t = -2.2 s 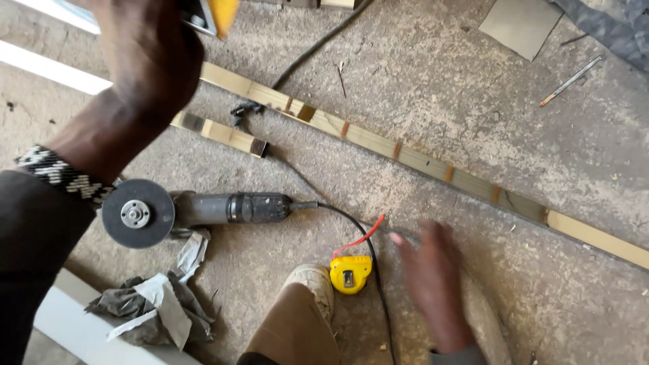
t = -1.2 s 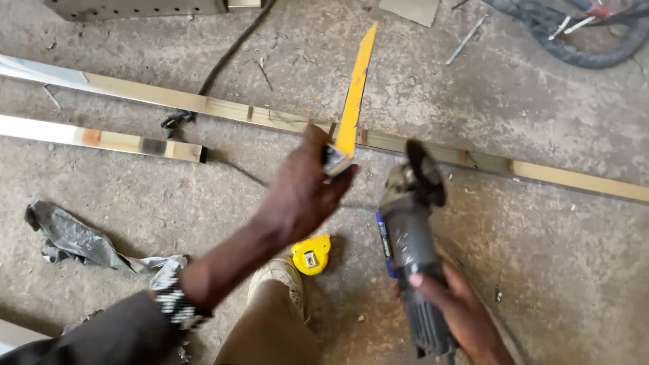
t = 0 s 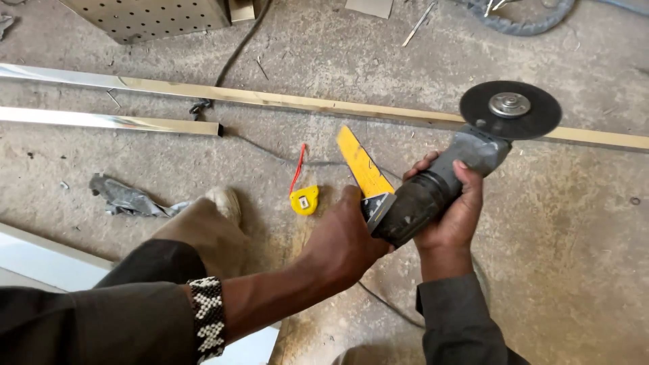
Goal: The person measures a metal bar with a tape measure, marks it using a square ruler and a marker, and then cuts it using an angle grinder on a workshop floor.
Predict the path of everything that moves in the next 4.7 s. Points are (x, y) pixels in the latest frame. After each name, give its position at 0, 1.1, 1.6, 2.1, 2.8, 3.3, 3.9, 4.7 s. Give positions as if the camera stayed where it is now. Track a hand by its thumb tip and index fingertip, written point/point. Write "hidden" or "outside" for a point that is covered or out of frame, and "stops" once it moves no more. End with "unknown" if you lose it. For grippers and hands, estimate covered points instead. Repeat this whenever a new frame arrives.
grey angle grinder: (456, 172) (390, 142) (374, 121) (362, 115) (333, 100) (328, 93) (326, 87) (321, 83)
yellow and black try square: (371, 177) (318, 87) (326, 91) stops
left hand: (393, 249)/(364, 211) (294, 116)/(306, 105) (296, 119)/(317, 109) (302, 119)/(322, 102) (305, 124)/(323, 104) (304, 125)/(323, 104) (305, 122)/(323, 103) (302, 120)/(322, 105)
right hand: (454, 164)/(439, 154) (410, 164)/(403, 159) (395, 146)/(391, 143) (379, 142)/(381, 143) (349, 127)/(368, 110) (343, 119)/(363, 103) (341, 110)/(364, 93) (333, 113)/(362, 103)

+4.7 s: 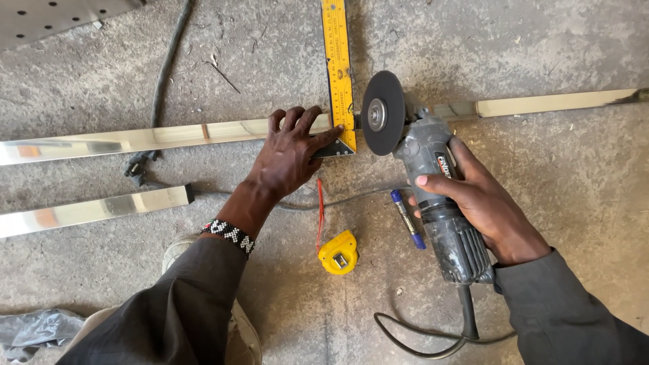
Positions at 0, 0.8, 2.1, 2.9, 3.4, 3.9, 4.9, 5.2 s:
grey angle grinder: (433, 174) (425, 194) (440, 200) (458, 208) (453, 205) (453, 192) (535, 225) (576, 226)
yellow and black try square: (342, 99) (342, 101) (306, 90) (334, 97) (334, 96) (331, 93) (378, 170) (362, 255)
grey power cable: (335, 202) (335, 202) (335, 202) (335, 202) (335, 202) (335, 202) (299, 211) (247, 239)
left hand: (315, 157)/(343, 131) (314, 156)/(343, 131) (277, 133)/(283, 121) (306, 142)/(314, 132) (309, 140)/(315, 131) (306, 136)/(316, 130) (346, 210)/(356, 192) (320, 279)/(317, 281)
right hand: (417, 188)/(432, 139) (412, 202)/(418, 158) (430, 202)/(433, 150) (452, 213)/(469, 157) (445, 211)/(467, 156) (447, 190)/(470, 142) (529, 225)/(545, 154) (571, 234)/(585, 158)

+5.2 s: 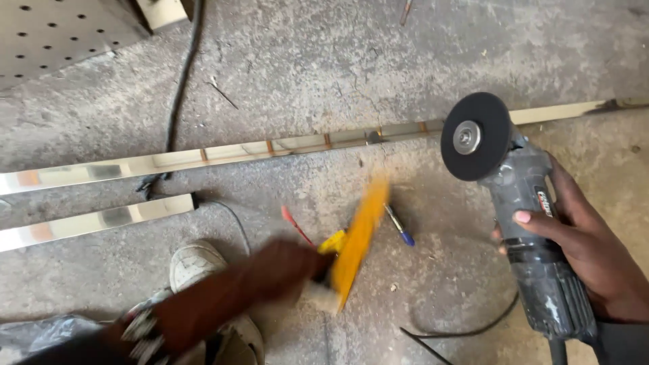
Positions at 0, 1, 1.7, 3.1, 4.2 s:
grey angle grinder: (523, 208) (430, 200) (426, 191) stops
yellow and black try square: (352, 253) (282, 115) stops
grey power cable: (246, 243) (290, 293) stops
left hand: (315, 277)/(312, 279) (259, 152)/(262, 138) (267, 155)/(268, 146) (267, 158)/(270, 144) (273, 173)/(270, 152)
right hand: (518, 214)/(526, 151) (425, 200)/(439, 152) (420, 190)/(438, 144) (420, 183)/(432, 136) (427, 190)/(446, 148)

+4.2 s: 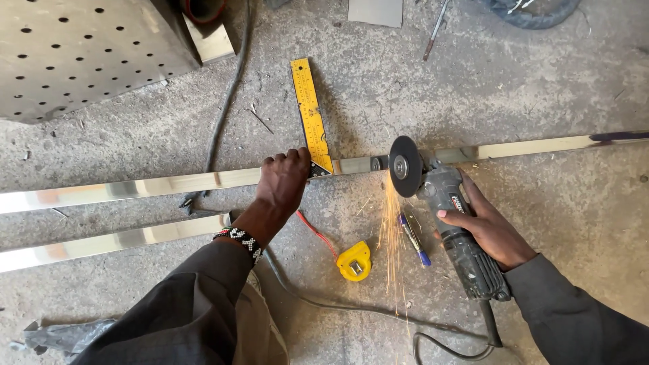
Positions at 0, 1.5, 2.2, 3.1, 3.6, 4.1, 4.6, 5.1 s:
grey angle grinder: (450, 211) (444, 204) (446, 203) (444, 204) (490, 233) (534, 264) (576, 256) (554, 229)
yellow and black try square: (314, 132) (313, 134) (313, 131) (310, 136) (320, 156) (420, 188) (414, 159) (421, 156)
long shiny metal bar: (343, 166) (343, 166) (343, 166) (343, 166) (360, 169) (425, 178) stops
left hand: (300, 188)/(300, 169) (294, 181)/(300, 168) (294, 181)/(300, 168) (290, 182)/(297, 173) (294, 191)/(303, 187) (422, 217)/(407, 215) (416, 187)/(419, 195) (416, 183)/(415, 190)
right hand: (450, 215)/(467, 175) (435, 204)/(460, 168) (441, 205)/(463, 168) (435, 207)/(458, 163) (482, 241)/(501, 190) (536, 270)/(548, 217) (578, 268)/(584, 210) (556, 236)/(554, 175)

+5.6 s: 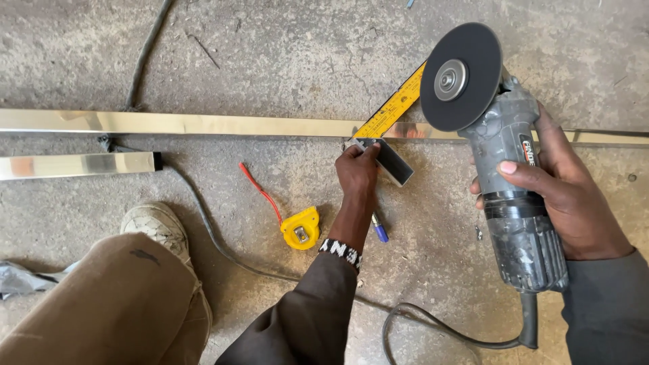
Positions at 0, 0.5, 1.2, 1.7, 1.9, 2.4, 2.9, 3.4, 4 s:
grey angle grinder: (505, 164) (481, 162) (440, 154) (463, 209) (456, 212) (447, 214) stops
yellow and black try square: (385, 117) (329, 108) (329, 108) (329, 108) (329, 108) (318, 96) (302, 99) (297, 90) (253, 82)
blue marker: (377, 225) (377, 225) (377, 225) (377, 225) (377, 225) (377, 225) (362, 207) (389, 137) (363, 134)
left hand: (377, 146)/(377, 153) (471, 188)/(476, 201) (458, 203)/(434, 189) (433, 205)/(436, 188) (332, 122)/(319, 98) (300, 99)/(298, 86) (294, 126)/(303, 118) (304, 127)/(302, 116) (259, 116)/(257, 107)
right hand: (507, 166)/(522, 92) (490, 170)/(491, 138) (440, 254)/(448, 211) (447, 212)/(455, 205) (437, 210)/(453, 206) (447, 244)/(468, 238) (364, 229)/(369, 209) (391, 155)/(392, 142) (360, 137)/(366, 135)

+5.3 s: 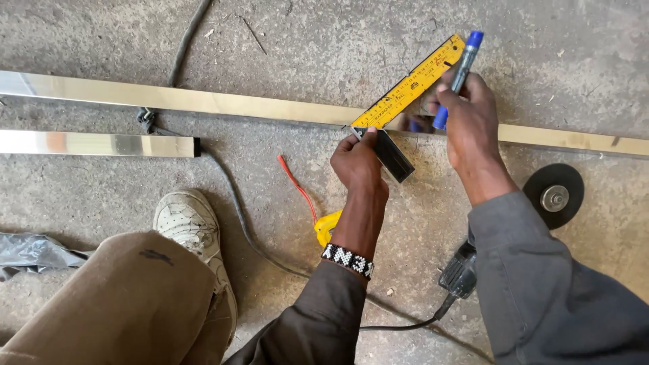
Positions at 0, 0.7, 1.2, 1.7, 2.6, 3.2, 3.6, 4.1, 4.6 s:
yellow and black try square: (392, 101) (416, 85) (416, 85) (416, 85) (416, 85) (400, 101) (391, 102) (386, 108) (378, 114)
blue marker: (458, 79) (380, 95) (404, 91) (416, 107) (481, 67) (459, 65) (443, 62) (401, 63) (391, 73)
left hand: (374, 129)/(368, 136) (388, 93)/(388, 98) (407, 105)/(405, 86) (403, 122)/(401, 108) (336, 87)/(347, 92) (372, 140)/(362, 135) (373, 132)/(367, 140) (371, 130)/(365, 140) (371, 131)/(366, 135)
right hand: (442, 86)/(443, 76) (400, 129)/(398, 148) (453, 95)/(444, 64) (452, 102)/(439, 86) (534, 61)/(517, 60) (496, 49)/(478, 45) (456, 53)/(456, 50) (381, 66)/(379, 64) (361, 91)/(373, 82)

